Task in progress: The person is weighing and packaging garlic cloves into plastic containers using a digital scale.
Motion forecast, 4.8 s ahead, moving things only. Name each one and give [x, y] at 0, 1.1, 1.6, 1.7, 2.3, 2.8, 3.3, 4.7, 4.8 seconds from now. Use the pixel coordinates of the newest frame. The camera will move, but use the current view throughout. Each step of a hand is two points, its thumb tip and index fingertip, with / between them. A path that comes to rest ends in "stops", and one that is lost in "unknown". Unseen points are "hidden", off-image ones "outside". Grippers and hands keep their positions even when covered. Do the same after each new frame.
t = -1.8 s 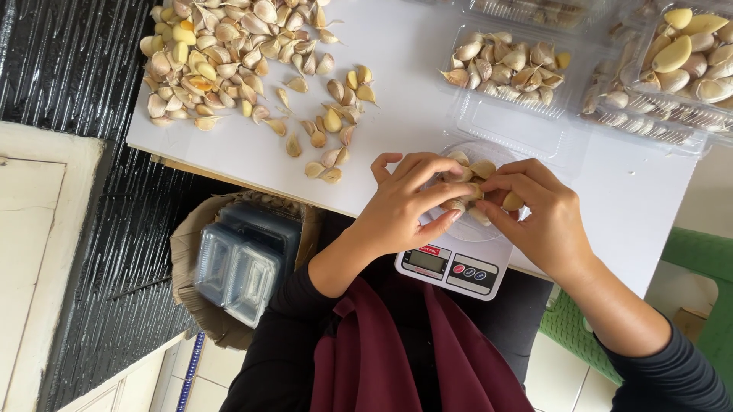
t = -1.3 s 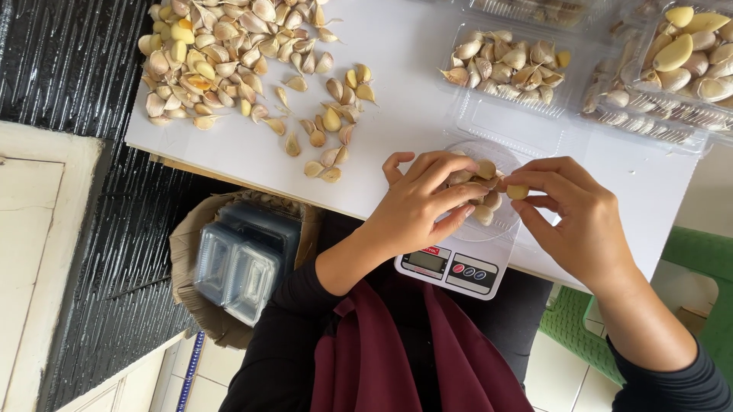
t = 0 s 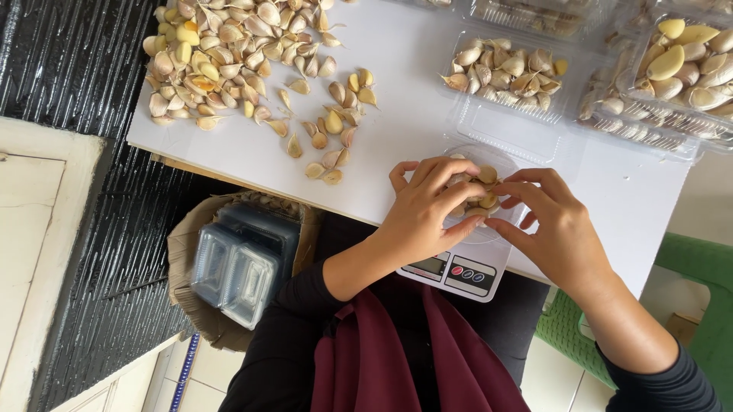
handful of garlic cloves: [339, 119] [339, 119] [336, 117] [336, 113] [318, 122] [304, 125] [314, 124] [362, 116] [366, 115]
left hand: [482, 212]/[482, 197] [283, 161]/[254, 128] [318, 158]/[277, 113] [318, 149]/[281, 105] [276, 155]/[262, 104] [255, 161]/[226, 111] [260, 160]/[244, 116] [299, 123]/[301, 108] [299, 119]/[305, 112]
right hand: [491, 222]/[493, 190] [373, 183]/[340, 119] [353, 120]/[329, 81] [350, 118]/[324, 78] [313, 166]/[276, 100] [285, 153]/[265, 131] [295, 139]/[288, 135] [311, 114]/[318, 125] [316, 112]/[321, 122]

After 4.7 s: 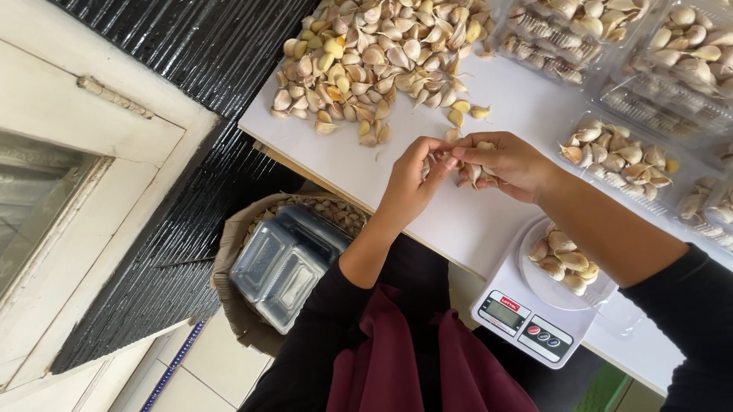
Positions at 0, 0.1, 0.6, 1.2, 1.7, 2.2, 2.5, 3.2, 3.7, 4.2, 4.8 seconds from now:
handful of garlic cloves: [481, 162] [486, 162] [516, 153] [644, 218] outside outside outside outside outside outside outside
left hand: [452, 159]/[453, 145] [452, 156]/[454, 150] [452, 163]/[450, 161] [614, 213]/[626, 217] [638, 281]/[702, 255] [654, 289]/[658, 292] [647, 262]/[662, 278] [687, 323]/[732, 305] [690, 331]/[723, 313] [696, 346]/[725, 320] [647, 267]/[662, 268]
right hand: [453, 152]/[453, 162] [458, 151]/[456, 160] [498, 134]/[490, 138] [606, 209]/[593, 204] [699, 293]/[702, 283] [721, 294]/[727, 283] [718, 293]/[723, 282] [708, 360]/[697, 344] [705, 363]/[684, 345] [712, 369]/[690, 351] [724, 321]/[707, 304]

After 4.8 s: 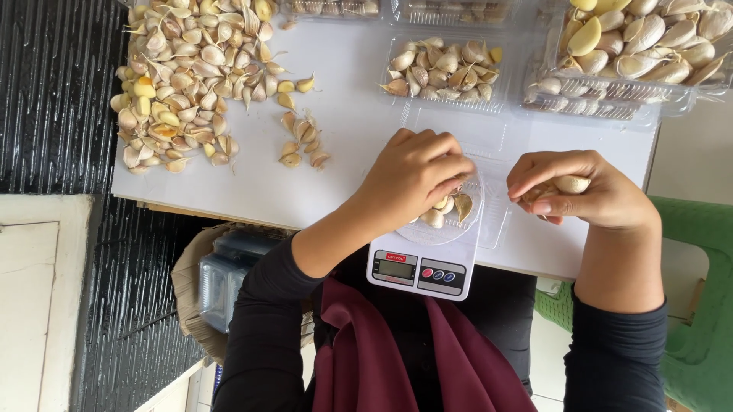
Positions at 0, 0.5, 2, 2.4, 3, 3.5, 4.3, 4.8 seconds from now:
handful of garlic cloves: [559, 187] [559, 184] [568, 157] [568, 156] [566, 161] [545, 179] [536, 191] [544, 185]
left hand: [462, 178]/[466, 175] [474, 199]/[482, 195] [474, 172]/[475, 179] [455, 178]/[471, 187] [465, 192]/[459, 195] [469, 225]/[458, 202] [483, 207]/[480, 190] [477, 208]/[473, 203]
right hand: [533, 206]/[513, 195] [536, 202]/[515, 188] [528, 169]/[531, 159] [528, 166]/[530, 157] [525, 176]/[525, 164] [499, 197]/[500, 177] [492, 210]/[490, 196] [499, 198]/[502, 189]

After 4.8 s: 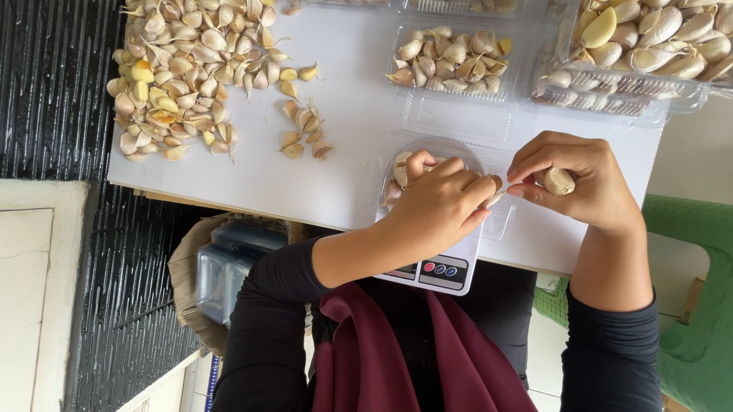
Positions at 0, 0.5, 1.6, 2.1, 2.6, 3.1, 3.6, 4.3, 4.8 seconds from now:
handful of garlic cloves: [555, 180] [552, 175] [538, 176] [539, 176] [525, 185] [518, 200] [522, 194] [534, 188] [535, 188]
left hand: [484, 202]/[481, 197] [482, 197]/[478, 201] [469, 211]/[477, 213] [453, 211]/[463, 227] [484, 203]/[487, 198] [509, 201]/[510, 192] [462, 195]/[463, 199] [464, 207]/[481, 202] [480, 213]/[483, 195]
right hand: [508, 192]/[511, 183] [507, 184]/[520, 176] [503, 159]/[504, 153] [501, 165]/[508, 157] [489, 189]/[497, 157] [508, 170]/[487, 153] [475, 220]/[484, 170] [487, 211]/[500, 162] [490, 208]/[499, 163]

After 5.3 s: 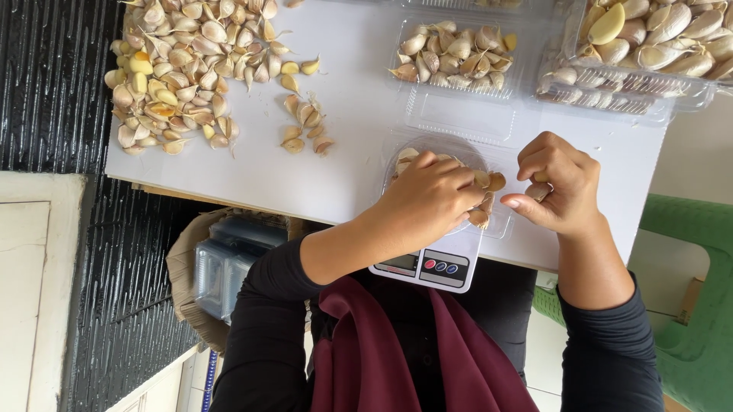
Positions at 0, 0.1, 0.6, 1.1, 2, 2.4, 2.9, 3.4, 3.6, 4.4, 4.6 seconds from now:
handful of garlic cloves: [538, 188] [535, 188] [534, 186] [525, 179] [525, 166] [511, 169] [498, 173] [490, 178] [489, 182] [478, 183] [472, 190]
left hand: [465, 205]/[468, 206] [475, 211]/[471, 198] [498, 207]/[501, 191] [505, 204]/[519, 203] [473, 191]/[477, 191] [474, 184]/[476, 180] [473, 185]/[467, 190] [472, 181]/[463, 188] [474, 182]/[481, 174] [452, 177]/[464, 176] [440, 187]/[451, 172]
right hand: [503, 198]/[527, 184] [500, 203]/[521, 184] [493, 227]/[528, 166] [476, 229]/[518, 150] [525, 171]/[505, 160] [494, 180]/[500, 158] [487, 191]/[499, 167] [499, 171]/[501, 172] [500, 175]/[499, 168] [491, 182]/[488, 170] [486, 182]/[488, 173]

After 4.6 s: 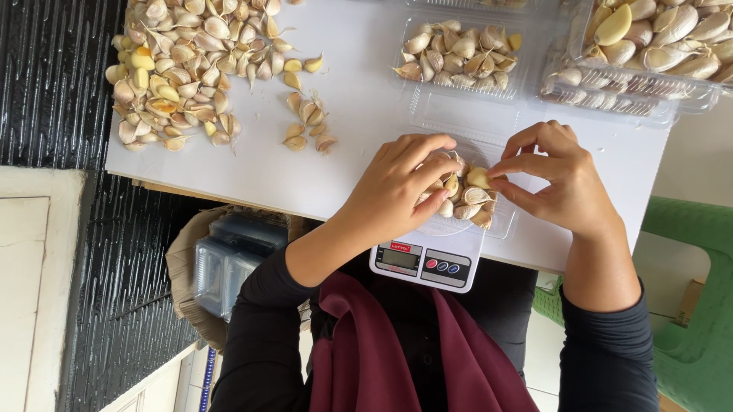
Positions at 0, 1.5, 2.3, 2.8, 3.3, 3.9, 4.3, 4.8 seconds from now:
small bunch of garlic cloves: [308, 122] [308, 122] [303, 126] [318, 121] [323, 113] [282, 89] [259, 114] [255, 112]
left hand: [442, 186]/[454, 171] [410, 202]/[405, 135] [276, 144]/[258, 87] [291, 130]/[285, 110] [286, 115]/[281, 112] [228, 102]/[242, 99] [215, 94]/[252, 97] [216, 93]/[238, 92]
right hand: [489, 181]/[490, 172] [463, 203]/[449, 169] [315, 160]/[277, 106] [314, 140]/[290, 117] [326, 123]/[314, 112] [296, 83]/[299, 85] [216, 111]/[213, 113] [228, 107]/[209, 108]

